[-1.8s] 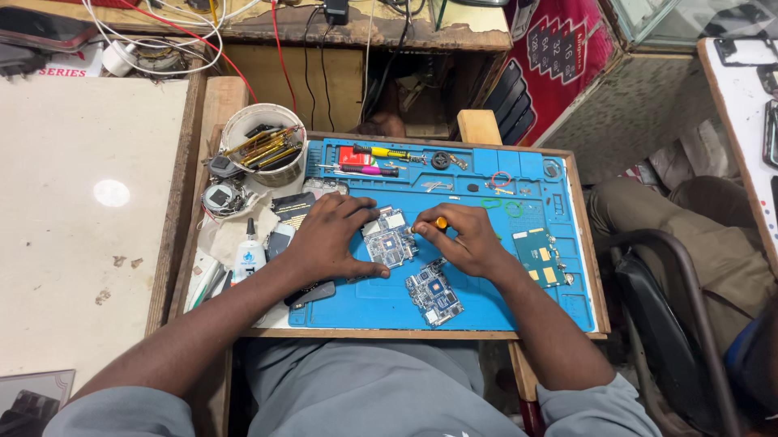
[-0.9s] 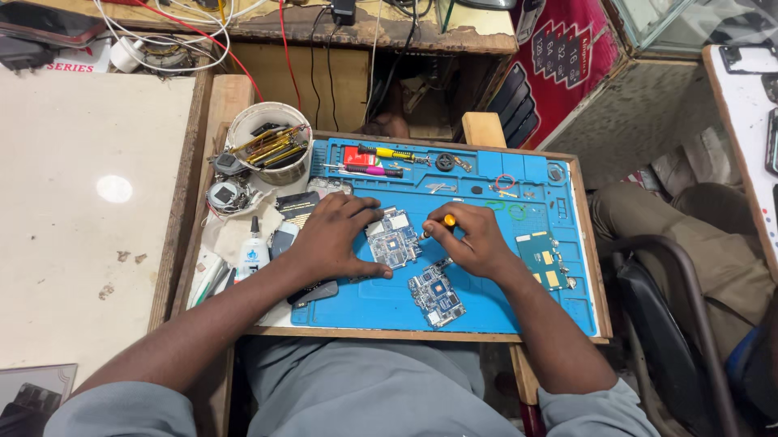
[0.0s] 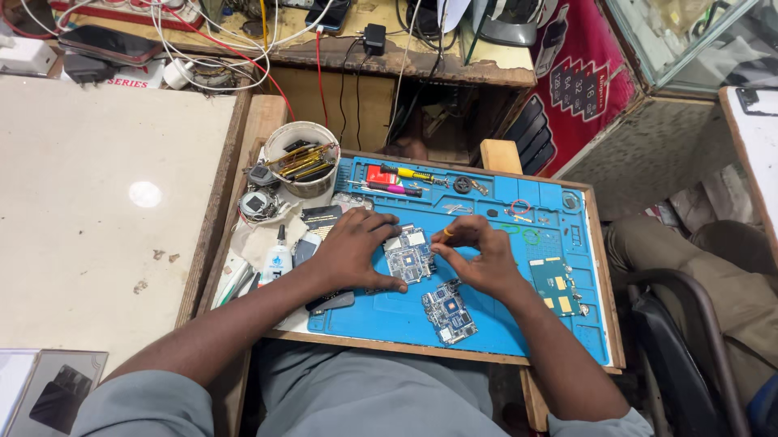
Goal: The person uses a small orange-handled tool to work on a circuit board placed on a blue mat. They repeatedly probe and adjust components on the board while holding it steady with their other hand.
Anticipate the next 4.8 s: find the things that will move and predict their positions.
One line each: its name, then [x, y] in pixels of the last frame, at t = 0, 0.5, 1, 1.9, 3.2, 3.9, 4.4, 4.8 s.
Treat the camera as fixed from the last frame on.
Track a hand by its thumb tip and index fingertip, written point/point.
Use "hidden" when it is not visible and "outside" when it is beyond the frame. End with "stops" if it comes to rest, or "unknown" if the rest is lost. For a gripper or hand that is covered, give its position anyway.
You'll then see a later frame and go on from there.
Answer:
right hand: [436, 248]/[453, 225] [437, 251]/[452, 223] [439, 243]/[457, 217] [443, 234]/[469, 212] [436, 244]/[453, 218] [436, 243]/[452, 214] [443, 233]/[460, 208] [430, 250]/[442, 219]

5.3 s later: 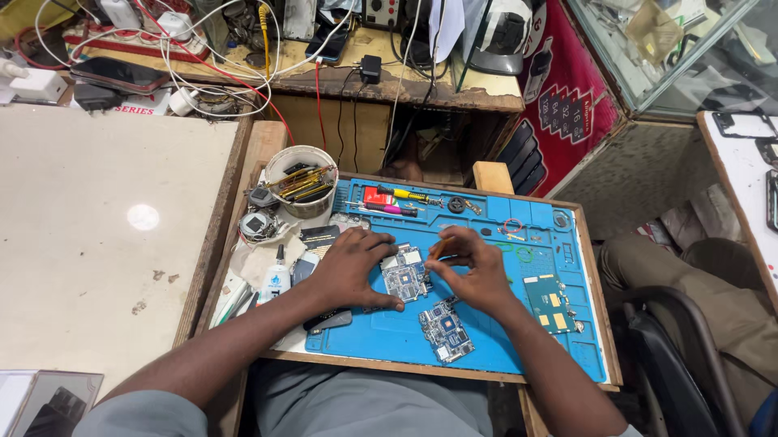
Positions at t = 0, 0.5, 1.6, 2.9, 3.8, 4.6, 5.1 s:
small orange-handled screwdriver: [438, 254] [437, 252] [440, 247] [431, 263] [421, 285] [429, 275] [426, 276]
left hand: [398, 312]/[390, 252] [398, 312]/[390, 251] [398, 310]/[390, 251] [387, 316]/[395, 247] [388, 300]/[398, 247] stops
right hand: [431, 264]/[441, 233] [431, 263]/[440, 231] [434, 257]/[445, 223] [422, 270]/[437, 245] [412, 300]/[407, 286] [420, 288]/[417, 275] [416, 289]/[412, 278]

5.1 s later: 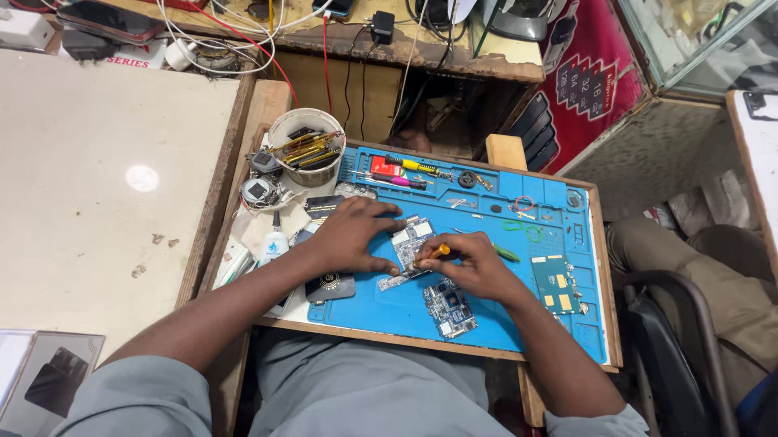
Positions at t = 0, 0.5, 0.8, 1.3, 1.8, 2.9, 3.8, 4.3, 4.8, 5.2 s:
right hand: [424, 266]/[420, 255] [420, 271]/[415, 261] [420, 273]/[413, 262] [423, 267]/[420, 256] [420, 273]/[416, 260] [419, 270]/[416, 260] [412, 273]/[406, 263] stops

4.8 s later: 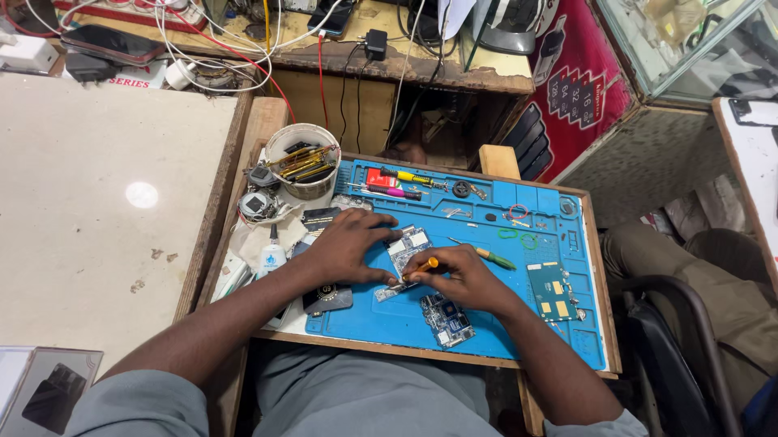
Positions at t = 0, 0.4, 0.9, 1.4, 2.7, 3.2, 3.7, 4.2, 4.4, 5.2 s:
black and white cap: [511, 21] [511, 21] [511, 21] [511, 21] [511, 21] [511, 21] [511, 21] [511, 21] [511, 21] [512, 43]
left hand: [391, 286]/[398, 234] [391, 286]/[399, 234] [392, 287]/[399, 235] [391, 287]/[399, 235] [393, 287]/[399, 235] [393, 287]/[399, 234] [391, 286]/[400, 234] [388, 284]/[397, 232] [399, 264]/[407, 227] [478, 100]/[480, 99]
right hand: [415, 279]/[408, 272] [413, 282]/[407, 275] [416, 280]/[411, 272] [415, 281]/[408, 273] [414, 278]/[408, 272] [416, 276]/[412, 269] [414, 281]/[407, 274] [422, 270]/[417, 263] stops

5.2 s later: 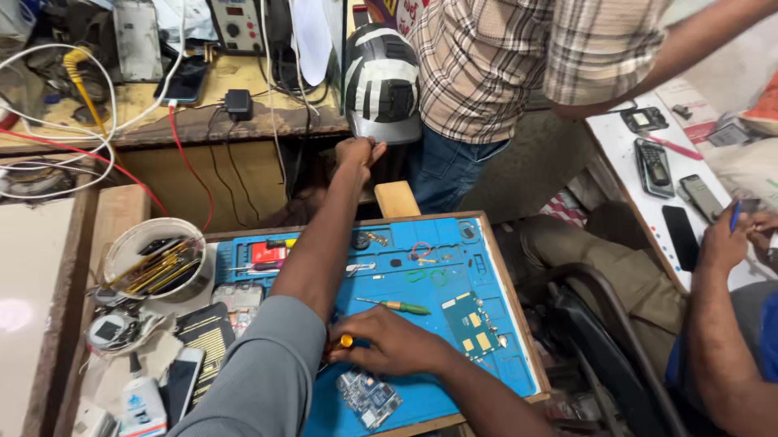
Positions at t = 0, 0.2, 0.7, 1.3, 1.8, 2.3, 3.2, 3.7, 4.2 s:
small orange-handled screwdriver: [342, 344] [345, 343] [344, 343] [341, 335] [331, 328] [321, 343] [321, 343] [329, 340] [322, 341]
blue circuit board with silver shields: hidden hidden hidden [313, 330] [317, 339] [311, 344] [308, 347] [309, 348] [310, 337]
left hand: [372, 136]/[373, 134] [368, 124]/[367, 128] [367, 118]/[366, 123] [382, 179]/[382, 168] [302, 326]/[315, 307] [287, 384]/[299, 358] [294, 400]/[298, 366] [287, 400]/[294, 361] [290, 404]/[297, 355]
right hand: [336, 359]/[331, 345] [339, 358]/[336, 345] [341, 358]/[337, 348] [331, 355]/[326, 341] [325, 351]/[338, 308] [324, 361]/[328, 318] [328, 354]/[330, 323] [334, 346]/[338, 316] [327, 358]/[331, 328]

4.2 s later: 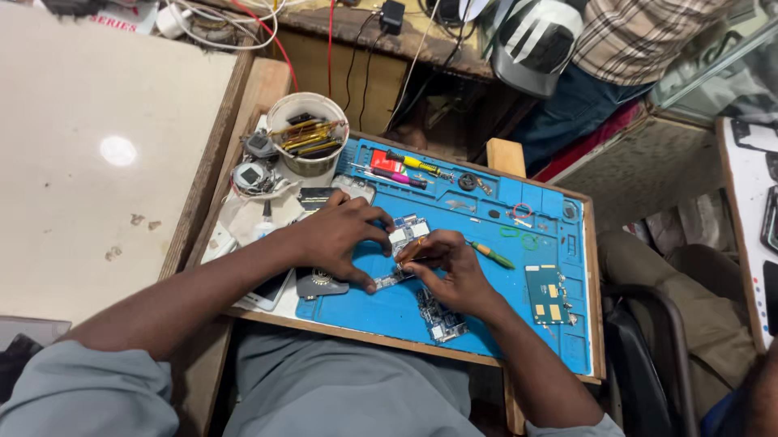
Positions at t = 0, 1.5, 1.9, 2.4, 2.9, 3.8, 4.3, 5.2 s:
small orange-handled screwdriver: [411, 252] [413, 253] [415, 252] [405, 256] [407, 259] [406, 263] [395, 261] [397, 262]
right hand: [409, 269]/[424, 243] [411, 268]/[425, 238] [411, 267]/[427, 237] [404, 270]/[416, 237] [406, 273]/[419, 243] [404, 276]/[417, 243] [390, 286]/[399, 253] [393, 284]/[403, 250]

